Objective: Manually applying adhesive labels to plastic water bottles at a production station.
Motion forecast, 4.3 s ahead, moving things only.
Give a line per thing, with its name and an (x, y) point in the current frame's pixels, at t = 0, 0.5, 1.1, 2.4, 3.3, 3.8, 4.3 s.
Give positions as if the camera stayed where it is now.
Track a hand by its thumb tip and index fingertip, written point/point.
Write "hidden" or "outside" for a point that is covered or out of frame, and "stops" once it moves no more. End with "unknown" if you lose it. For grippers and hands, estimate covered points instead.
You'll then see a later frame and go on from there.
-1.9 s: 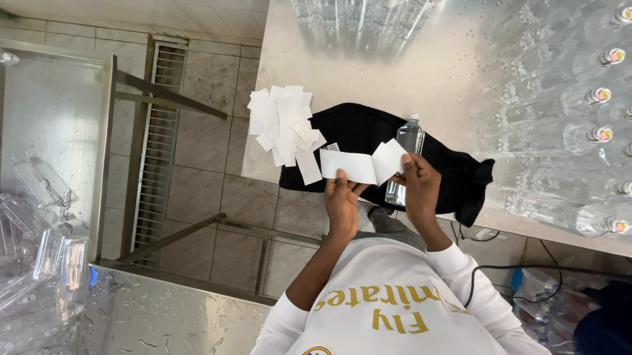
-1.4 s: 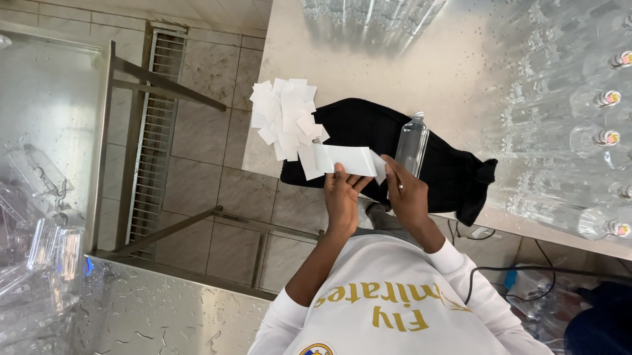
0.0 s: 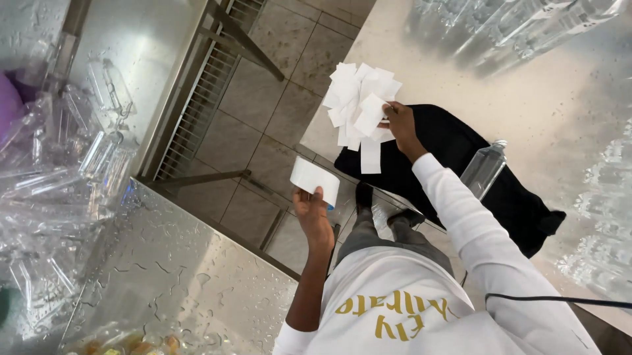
clear plastic water bottle: (481, 173) (481, 173) (481, 173) (481, 173) (505, 171) (489, 194) (508, 200)
blue and white adhesive label: (315, 180) (417, 151) (506, 205) (493, 168) (497, 173) (473, 198) (512, 207)
left hand: (318, 188)/(304, 180) (415, 166)/(425, 159) (466, 203)/(477, 211) (489, 158)/(473, 166) (488, 165)/(488, 149) (452, 182)/(433, 148) (522, 217)/(538, 190)
right hand: (383, 103)/(380, 103) (435, 172)/(428, 153) (511, 201)/(517, 195) (513, 166)/(514, 174) (534, 169)/(542, 167) (513, 194)/(514, 192) (532, 215)/(543, 209)

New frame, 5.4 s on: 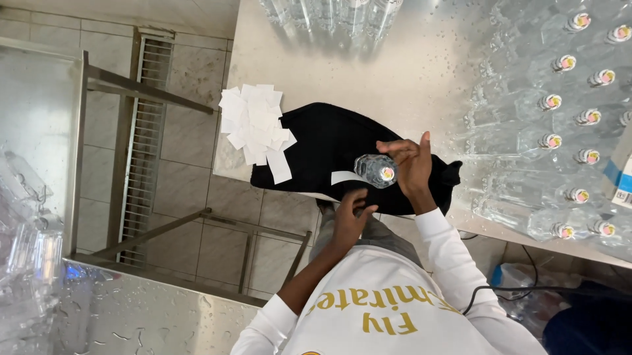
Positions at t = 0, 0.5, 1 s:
blue and white adhesive label: (354, 177) (361, 164) hidden
left hand: (378, 208)/(366, 191) (380, 195)/(354, 168) (359, 167)/(378, 150)
right hand: (425, 137)/(385, 150) (355, 179)/(370, 151) (353, 182)/(370, 155)

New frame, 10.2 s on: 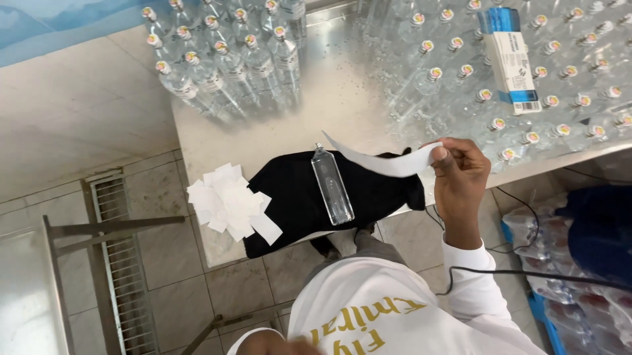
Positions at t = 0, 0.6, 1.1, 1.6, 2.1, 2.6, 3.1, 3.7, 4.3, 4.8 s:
blue and white adhesive label: (385, 164) (340, 196) (336, 210) (296, 230) (266, 262) (281, 211) (294, 214) (301, 208) (305, 219) (315, 214)
white backing paper piece: hidden hidden hidden (295, 201) (239, 215) hidden hidden hidden hidden hidden
white backing paper piece: hidden hidden hidden hidden hidden hidden hidden (326, 177) (312, 201) (323, 187)
right hand: (442, 151)/(440, 145) (340, 199)/(337, 177) (341, 189)/(335, 183) (295, 193)/(290, 196) (237, 197)/(242, 194) (281, 202)/(272, 191) (302, 213)/(296, 202) (337, 170)/(331, 169) (318, 207)/(310, 192) (331, 178)/(323, 178)

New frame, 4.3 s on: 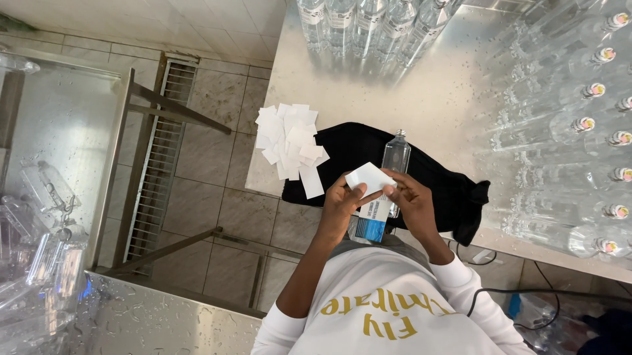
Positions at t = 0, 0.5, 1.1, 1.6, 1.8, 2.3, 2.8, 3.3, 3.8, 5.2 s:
blue and white adhesive label: (369, 192) (380, 192) (358, 164) (345, 164) (357, 164) (351, 167) (347, 175) (314, 178) (323, 178) (266, 198)
white backing paper piece: (384, 178) (401, 171) (384, 174) (456, 155) (400, 163) (380, 169) (373, 170) (367, 167) (343, 183) (344, 137)
left hand: (366, 188)/(367, 173) (363, 186)/(370, 167) (369, 180)/(369, 168) (332, 173)/(338, 162) (337, 172)/(350, 158) (334, 175)/(349, 161) (323, 176)/(337, 166) (288, 180)/(299, 172) (303, 176)/(316, 166) (244, 202)/(253, 190)
right hand: (388, 187)/(386, 170) (415, 167)/(404, 163) (397, 176)/(395, 165) (478, 162)/(474, 152) (417, 165)/(416, 158) (390, 172)/(382, 166) (385, 167)/(380, 164) (380, 168)/(380, 158) (356, 180)/(348, 171) (356, 131)/(357, 124)

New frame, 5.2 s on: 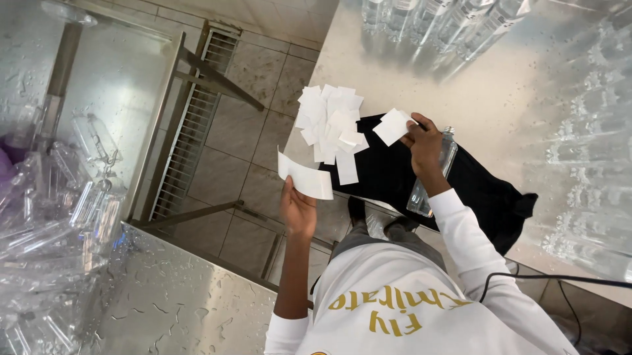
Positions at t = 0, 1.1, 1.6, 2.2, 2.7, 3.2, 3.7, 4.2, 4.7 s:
clear plastic water bottle: (434, 173) (434, 173) (434, 173) (434, 173) (434, 173) (434, 173) (434, 173) (471, 153) (508, 154)
blue and white adhesive label: (305, 177) (472, 180) (449, 167) (443, 157) (442, 158) (442, 156) (439, 157) (471, 146) (501, 130)
left hand: (284, 178)/(294, 167) (430, 186)/(446, 192) (441, 158)/(426, 169) (426, 153)/(418, 163) (426, 153)/(417, 163) (430, 150)/(422, 158) (429, 153)/(421, 157) (453, 132)/(449, 123) (487, 124)/(479, 121)
right hand: (407, 122)/(409, 114) (474, 180)/(473, 177) (469, 168)/(471, 170) (463, 157)/(467, 160) (462, 158)/(466, 161) (461, 156)/(465, 159) (455, 154)/(458, 159) (503, 141)/(502, 149) (463, 196)/(492, 162)

